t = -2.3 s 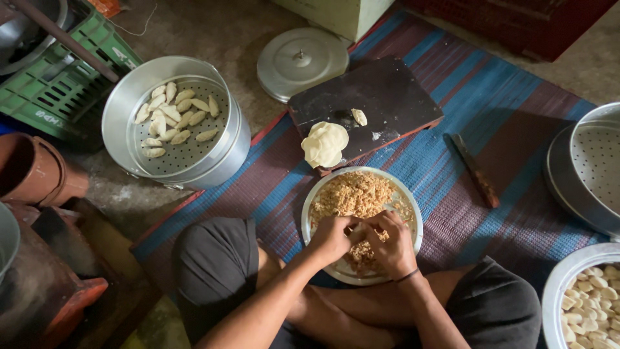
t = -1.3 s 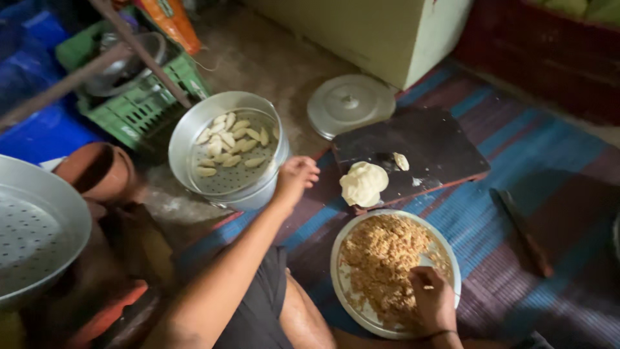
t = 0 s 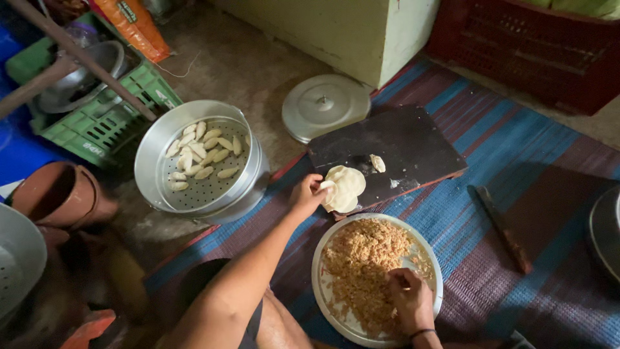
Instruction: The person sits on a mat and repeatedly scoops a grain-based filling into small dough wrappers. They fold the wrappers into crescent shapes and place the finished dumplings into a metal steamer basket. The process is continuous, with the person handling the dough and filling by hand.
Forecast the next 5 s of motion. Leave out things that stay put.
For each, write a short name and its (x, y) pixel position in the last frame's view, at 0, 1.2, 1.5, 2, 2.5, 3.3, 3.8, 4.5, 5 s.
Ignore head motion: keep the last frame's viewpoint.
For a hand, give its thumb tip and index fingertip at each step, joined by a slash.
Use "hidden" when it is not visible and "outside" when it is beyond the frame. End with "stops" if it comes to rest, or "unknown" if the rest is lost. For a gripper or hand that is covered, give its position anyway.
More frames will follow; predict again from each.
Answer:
dough wrapper dumpling: (331, 184) (342, 272) (343, 274) (360, 280) (356, 283) (353, 286) (350, 280) (357, 280) (356, 275)
left hand: (325, 188)/(320, 182) (349, 261)/(354, 260) (350, 265)/(353, 265) (352, 275)/(364, 272) (353, 280)/(366, 274) (357, 279)/(363, 275) (349, 267)/(360, 266) (355, 282)/(371, 268) (354, 268)/(362, 266)
right hand: (393, 279)/(392, 274) (389, 310)/(397, 290) (410, 291)/(409, 288) (375, 287)/(372, 276) (374, 290)/(374, 277) (364, 294)/(361, 274) (390, 291)/(394, 285) (371, 280)/(372, 274) (390, 294)/(388, 282)

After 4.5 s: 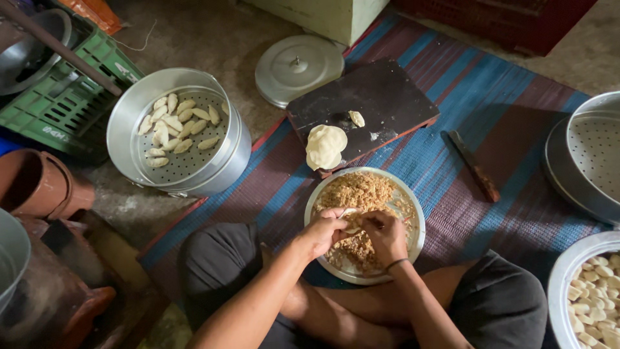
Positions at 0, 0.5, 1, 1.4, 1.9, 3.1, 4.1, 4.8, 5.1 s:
dough wrapper dumpling: (350, 222) (348, 216) (350, 224) (349, 230) (345, 231) (353, 231) (352, 232) (351, 233) (356, 233)
left hand: (348, 223)/(361, 210) (347, 210)/(353, 208) (352, 221)/(359, 216) (354, 229)/(358, 222) (345, 219)/(353, 219) (350, 232)/(362, 228) (347, 231)/(361, 225) (346, 232)/(352, 212) (349, 241)/(359, 208)
right hand: (363, 220)/(363, 216) (380, 230)/(377, 221) (368, 227)/(367, 224) (364, 232)/(364, 226) (364, 236)/(358, 226) (367, 235)/(366, 228) (365, 241)/(357, 228) (359, 246)/(351, 230) (368, 230)/(363, 225)

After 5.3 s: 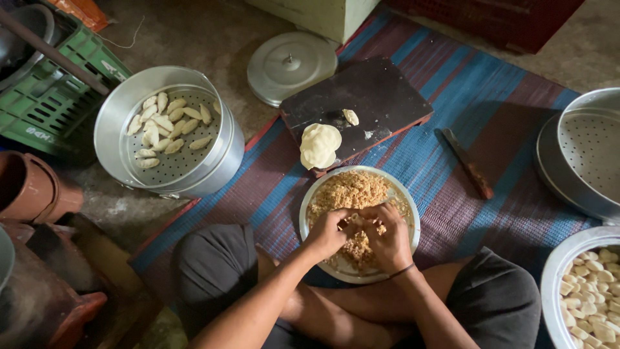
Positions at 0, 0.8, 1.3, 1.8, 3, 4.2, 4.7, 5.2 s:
dough wrapper dumpling: (353, 225) (359, 225) (198, 130) (185, 132) stops
dough wrapper dumpling: hidden hidden hidden hidden (326, 160) (346, 208) (374, 210) (412, 217)
bunch of round dough wrappers: hidden hidden hidden (325, 138) (322, 148) (342, 192) (350, 207) (344, 137)
left hand: (354, 231)/(357, 224) (353, 234)/(358, 226) (169, 118)/(187, 125) (306, 138)/(305, 136) (311, 134)/(313, 136) (340, 209)/(344, 210) (337, 210)/(340, 210) (323, 127)/(325, 128)
right hand: (365, 222)/(363, 216) (371, 227)/(366, 218) (373, 220)/(374, 213) (376, 218)/(376, 213) (377, 217)/(377, 211) (359, 211)/(358, 204) (395, 206)/(389, 202) (429, 212)/(425, 213)

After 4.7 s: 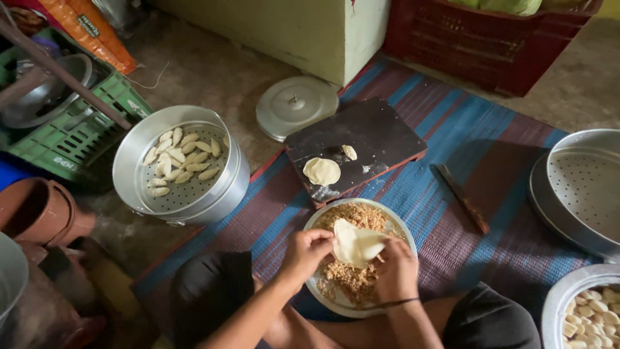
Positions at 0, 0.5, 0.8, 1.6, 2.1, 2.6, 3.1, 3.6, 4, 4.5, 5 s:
dough wrapper dumpling: (369, 245) (408, 253) (389, 240) (335, 242) (340, 251) (345, 245) (344, 249) (337, 242) (345, 242) (342, 241) (343, 250)
bunch of round dough wrappers: (347, 241) (342, 175) stops
left hand: (334, 245)/(338, 244) (323, 166)/(325, 167) (340, 214)/(348, 232) (333, 233)/(336, 227) (345, 245)/(353, 247) (341, 249)/(352, 239) (343, 247)/(349, 244) (339, 235)/(340, 230) (345, 248)/(347, 243) (343, 242)/(345, 234) (346, 245)/(351, 242)
right hand: (389, 241)/(384, 238) (424, 249)/(420, 249) (383, 250)/(381, 242) (378, 256)/(375, 254) (356, 257)/(343, 242) (367, 247)/(363, 240) (359, 254)/(358, 246) (367, 257)/(368, 253) (355, 254)/(354, 246) (377, 252)/(377, 244) (361, 255)/(359, 246)

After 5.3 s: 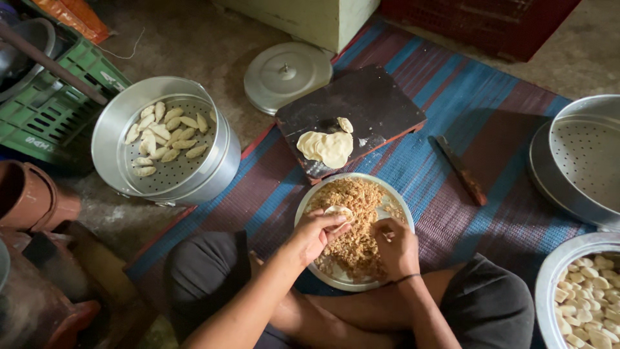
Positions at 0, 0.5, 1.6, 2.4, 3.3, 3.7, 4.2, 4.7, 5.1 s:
dough wrapper dumpling: (338, 219) (345, 230) (343, 230) (345, 232) (344, 236) (345, 236) (346, 237) (348, 229) (348, 234)
left hand: (341, 217)/(341, 210) (347, 219)/(351, 219) (342, 227)/(353, 225) (341, 232)/(355, 226) (339, 235)/(352, 232) (340, 240)/(357, 225) (338, 244)/(348, 219) (353, 236)/(351, 233) (344, 242)/(352, 227)
right hand: (374, 229)/(372, 224) (360, 228)/(360, 225) (364, 235)/(363, 227) (362, 236)/(359, 228) (356, 240)/(351, 232) (353, 243)/(350, 232) (355, 241)/(350, 236) (361, 231)/(358, 226) (360, 234)/(358, 231)

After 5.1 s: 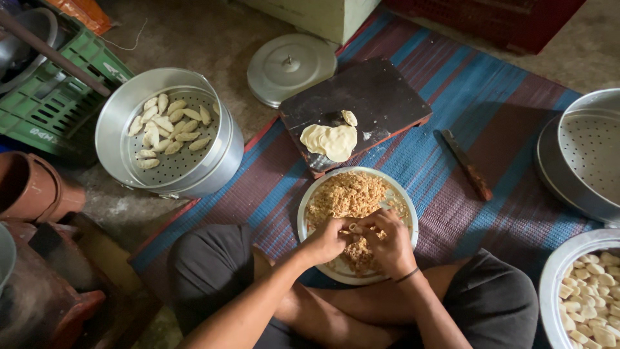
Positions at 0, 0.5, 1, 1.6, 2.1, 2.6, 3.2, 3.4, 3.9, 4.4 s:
dough wrapper dumpling: (353, 230) (355, 232) (353, 230) (152, 127) (165, 125) stops
bunch of round dough wrappers: (339, 142) (339, 142) (339, 142) (339, 142) (339, 142) (339, 142) (339, 142) (345, 146) (348, 163) (358, 214)
left hand: (349, 238)/(357, 223) (341, 246)/(353, 235) (346, 235)/(351, 221) (156, 114)/(159, 121) (323, 138)/(322, 129) (338, 134)/(338, 130) (340, 135)/(341, 132) (341, 143)/(346, 132) (340, 158)/(341, 151) (348, 208)/(346, 199)
right hand: (365, 229)/(363, 226) (364, 232)/(362, 226) (367, 237)/(359, 216) (370, 225)/(372, 216) (373, 222)/(374, 215) (374, 223)/(371, 214) (373, 222)/(370, 214) (371, 220)/(370, 215) (376, 213)/(373, 209) (373, 211)/(368, 207)

